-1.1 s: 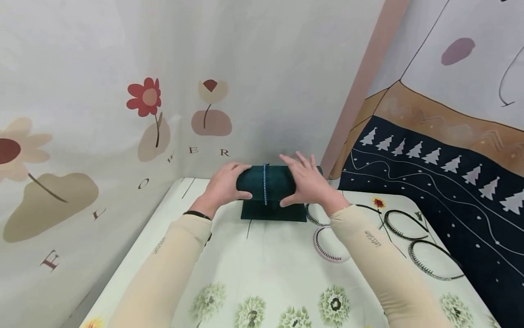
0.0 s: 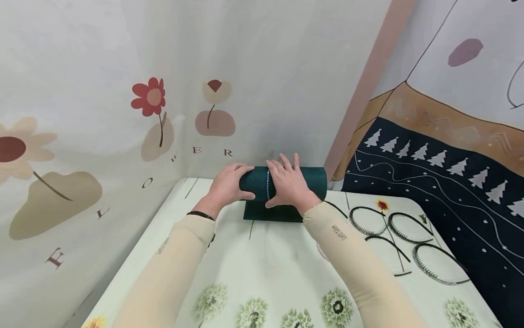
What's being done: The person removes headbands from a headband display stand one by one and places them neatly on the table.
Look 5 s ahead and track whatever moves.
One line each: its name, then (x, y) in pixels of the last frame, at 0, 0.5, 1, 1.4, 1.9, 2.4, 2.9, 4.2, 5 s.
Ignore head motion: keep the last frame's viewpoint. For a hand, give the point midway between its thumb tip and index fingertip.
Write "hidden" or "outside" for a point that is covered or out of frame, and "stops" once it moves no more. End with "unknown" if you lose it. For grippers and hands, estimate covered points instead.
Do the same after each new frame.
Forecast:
blue toothed headband: (268, 185) (274, 184) (284, 185) (290, 184) (298, 183) (295, 182) (291, 182) (315, 182) (343, 189)
right hand: (259, 183) (264, 182) (272, 182) (276, 182) (284, 182) (285, 182) (282, 182) (306, 181) (336, 188)

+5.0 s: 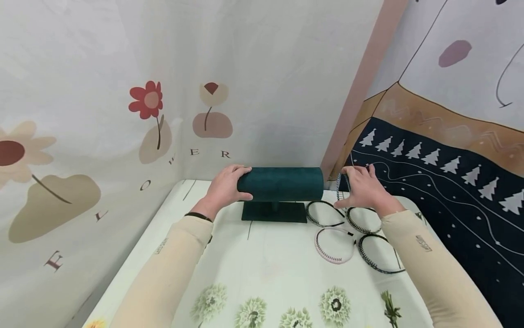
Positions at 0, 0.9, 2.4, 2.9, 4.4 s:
blue toothed headband: (339, 188) (321, 222) (267, 243) stops
right hand: (332, 187) (315, 225) (261, 243) stops

